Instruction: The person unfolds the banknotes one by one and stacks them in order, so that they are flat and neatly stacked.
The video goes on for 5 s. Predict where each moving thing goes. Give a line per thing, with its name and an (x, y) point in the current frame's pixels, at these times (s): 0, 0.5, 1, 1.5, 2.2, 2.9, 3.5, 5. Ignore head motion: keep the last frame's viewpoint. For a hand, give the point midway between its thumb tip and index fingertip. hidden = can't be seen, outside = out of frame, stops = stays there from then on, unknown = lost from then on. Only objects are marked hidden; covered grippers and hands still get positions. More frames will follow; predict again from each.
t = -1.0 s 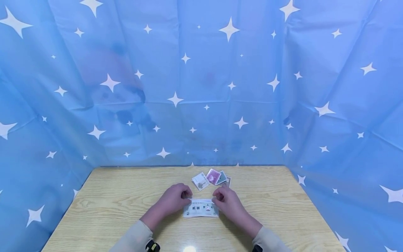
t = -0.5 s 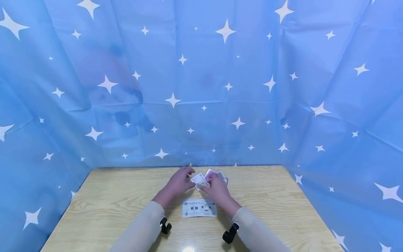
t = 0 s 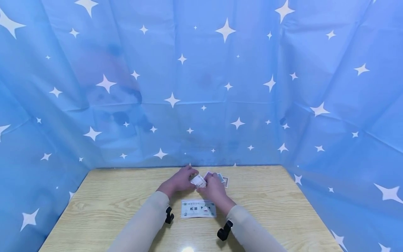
white banknote with brown print: (198, 181) (198, 182) (198, 185) (197, 185) (198, 187) (198, 194) (198, 197) (197, 200)
left hand: (202, 180) (203, 184) (202, 182) (202, 181) (202, 182) (201, 188) (201, 191) (200, 191)

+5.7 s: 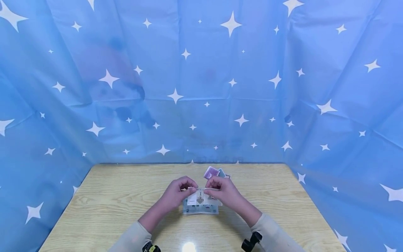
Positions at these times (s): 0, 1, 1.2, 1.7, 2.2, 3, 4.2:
white banknote with brown print: (203, 197) (201, 198) (201, 200) (201, 204) stops
left hand: (202, 189) (196, 192) (197, 195) (197, 198) (197, 199) (197, 201) (214, 171)
right hand: (210, 191) (217, 191) (217, 194) (216, 198) (216, 199) (216, 200) (219, 176)

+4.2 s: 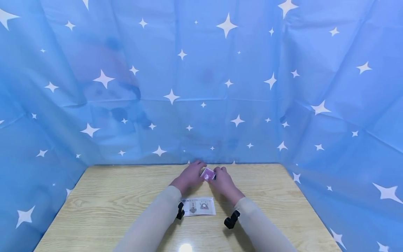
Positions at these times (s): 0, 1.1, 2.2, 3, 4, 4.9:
purple banknote: (208, 174) (208, 178) (205, 179) (201, 179) (199, 174) (203, 185)
left hand: (211, 171) (212, 181) (210, 180) (204, 175) (201, 171) (199, 182)

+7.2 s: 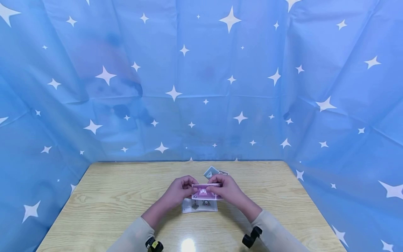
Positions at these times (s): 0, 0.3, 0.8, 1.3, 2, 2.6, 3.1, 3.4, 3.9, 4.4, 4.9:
purple banknote: (206, 192) (204, 193) (203, 197) (200, 202) stops
left hand: (202, 189) (198, 189) (197, 194) (194, 199) (194, 199) (194, 200) (195, 201) (195, 197) (205, 178) (215, 172) (216, 177)
right hand: (212, 187) (215, 186) (215, 191) (213, 195) (211, 198) (212, 200) (211, 198) (213, 194) (221, 175) (219, 175) (216, 179)

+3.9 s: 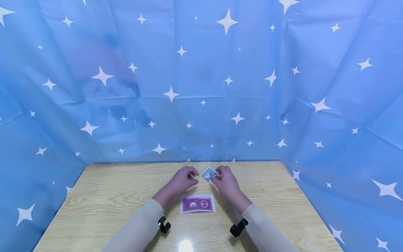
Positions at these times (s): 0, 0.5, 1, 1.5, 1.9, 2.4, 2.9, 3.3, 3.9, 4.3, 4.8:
gray-green banknote: (209, 174) (209, 174) (209, 176) (208, 178) (208, 178) (208, 179) (207, 180) (207, 180) (203, 179) (203, 178) (201, 187)
left hand: (202, 179) (213, 172) (214, 178) (212, 180) (212, 180) (211, 181) (211, 179) (211, 178) (207, 176) (206, 176) (204, 183)
right hand: (218, 175) (216, 176) (214, 179) (215, 180) (215, 180) (215, 182) (215, 180) (214, 176) (214, 176) (213, 179) (210, 183)

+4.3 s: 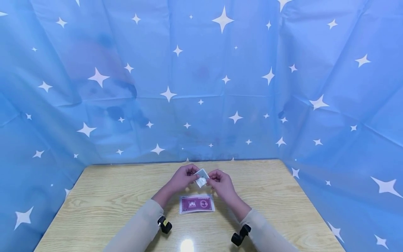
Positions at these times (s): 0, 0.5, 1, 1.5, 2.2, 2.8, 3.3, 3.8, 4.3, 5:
gray-green banknote: (201, 178) (200, 187) (199, 190) (200, 190) (200, 189) (200, 192) (200, 191) (204, 190) (202, 189) (197, 191)
left hand: (205, 176) (203, 183) (202, 185) (201, 185) (202, 185) (202, 187) (201, 185) (200, 185) (196, 185) (190, 187)
right hand: (212, 179) (209, 183) (207, 184) (208, 186) (209, 186) (209, 190) (210, 188) (211, 187) stops

